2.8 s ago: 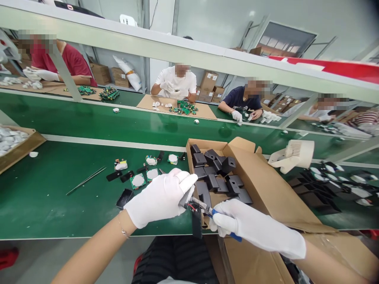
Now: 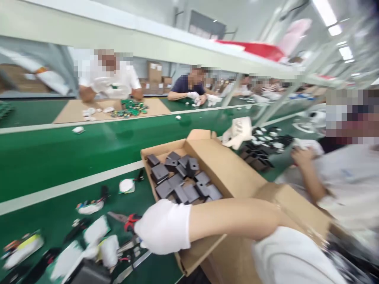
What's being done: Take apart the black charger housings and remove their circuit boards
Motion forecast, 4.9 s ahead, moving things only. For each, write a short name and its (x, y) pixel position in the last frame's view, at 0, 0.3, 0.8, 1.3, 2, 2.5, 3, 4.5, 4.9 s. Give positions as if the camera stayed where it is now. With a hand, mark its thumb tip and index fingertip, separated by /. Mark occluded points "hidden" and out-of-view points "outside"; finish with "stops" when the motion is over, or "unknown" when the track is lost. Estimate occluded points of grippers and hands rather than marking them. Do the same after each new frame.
blue-handled pliers: (137, 262) (134, 253) (129, 243) stops
right hand: (145, 244)/(154, 239) (136, 230)/(152, 238) (117, 255)/(133, 265) outside/(171, 270) outside/(160, 282) outside/(137, 280) (166, 275)/(128, 282) outside outside

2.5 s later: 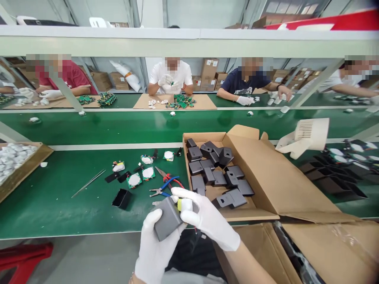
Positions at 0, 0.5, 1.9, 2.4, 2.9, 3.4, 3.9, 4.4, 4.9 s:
black charger housing: (167, 219) (159, 222) hidden hidden hidden (167, 226) (175, 229) (182, 237) (185, 233)
circuit board with wired black cover: (185, 207) (177, 209) (156, 214) (164, 219) (181, 220) (205, 211) (217, 225) (215, 233) (221, 233)
left hand: (165, 212)/(164, 205) (173, 224)/(155, 214) unknown
right hand: (180, 216)/(172, 193) (190, 192)/(167, 192) (167, 226)/(172, 197) (169, 229)/(170, 206) (184, 235)/(181, 199) (223, 212)/(204, 190) (225, 238)/(219, 198) (233, 274)/(222, 205) (218, 271)/(229, 204)

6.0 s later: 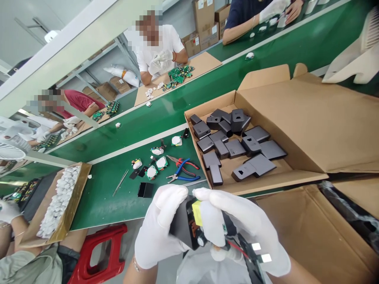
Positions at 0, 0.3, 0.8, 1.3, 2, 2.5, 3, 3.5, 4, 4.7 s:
black charger housing: (184, 223) (183, 225) (182, 229) (181, 227) (184, 208) (182, 214) (186, 217) (188, 213) (186, 210) (182, 199)
circuit board with wired black cover: (208, 222) (208, 225) (207, 230) (205, 228) (201, 203) (201, 210) (202, 217) (201, 212) (196, 208) (183, 197)
left hand: (202, 231)/(187, 193) (202, 239)/(186, 197) (203, 241)/(186, 199) (201, 243)/(187, 197) (199, 221)/(191, 186) (201, 245)/(195, 192) (205, 245)/(200, 195) (208, 245)/(203, 194) (198, 224)/(196, 191) (192, 213)/(179, 178)

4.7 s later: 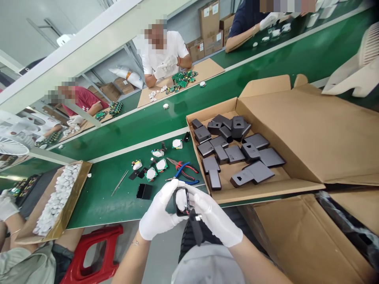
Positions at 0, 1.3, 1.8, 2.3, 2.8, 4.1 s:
black charger housing: (181, 202) (180, 203) (165, 190) (168, 191) (167, 211) (147, 211)
left hand: (189, 216)/(178, 181) (183, 217)/(180, 184) (150, 183)/(159, 175) (152, 186)/(163, 177) (157, 205)/(162, 197) (135, 204)/(147, 198)
right hand: (196, 191)/(178, 184) (181, 202)/(178, 190) (197, 195)/(188, 184) (190, 201)/(185, 188) (185, 215)/(177, 204) (181, 201)/(175, 197)

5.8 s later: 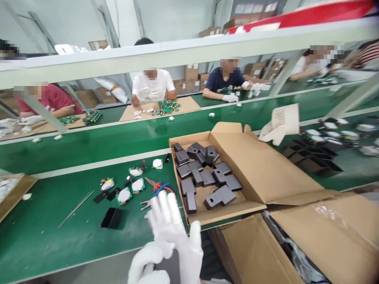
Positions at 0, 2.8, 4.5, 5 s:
left hand: (184, 211)/(173, 199) (129, 192)/(137, 193) unknown
right hand: (201, 212)/(179, 192) (160, 229)/(161, 199) unknown

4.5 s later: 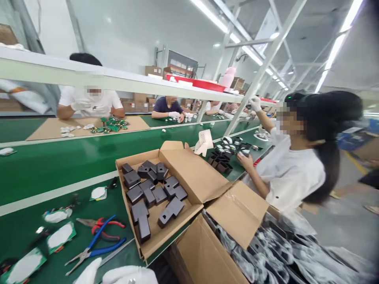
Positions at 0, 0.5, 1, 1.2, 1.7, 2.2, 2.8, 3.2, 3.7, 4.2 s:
blue-handled pliers: (94, 248) (94, 248) (94, 248) (83, 256) (67, 266) outside outside outside outside outside

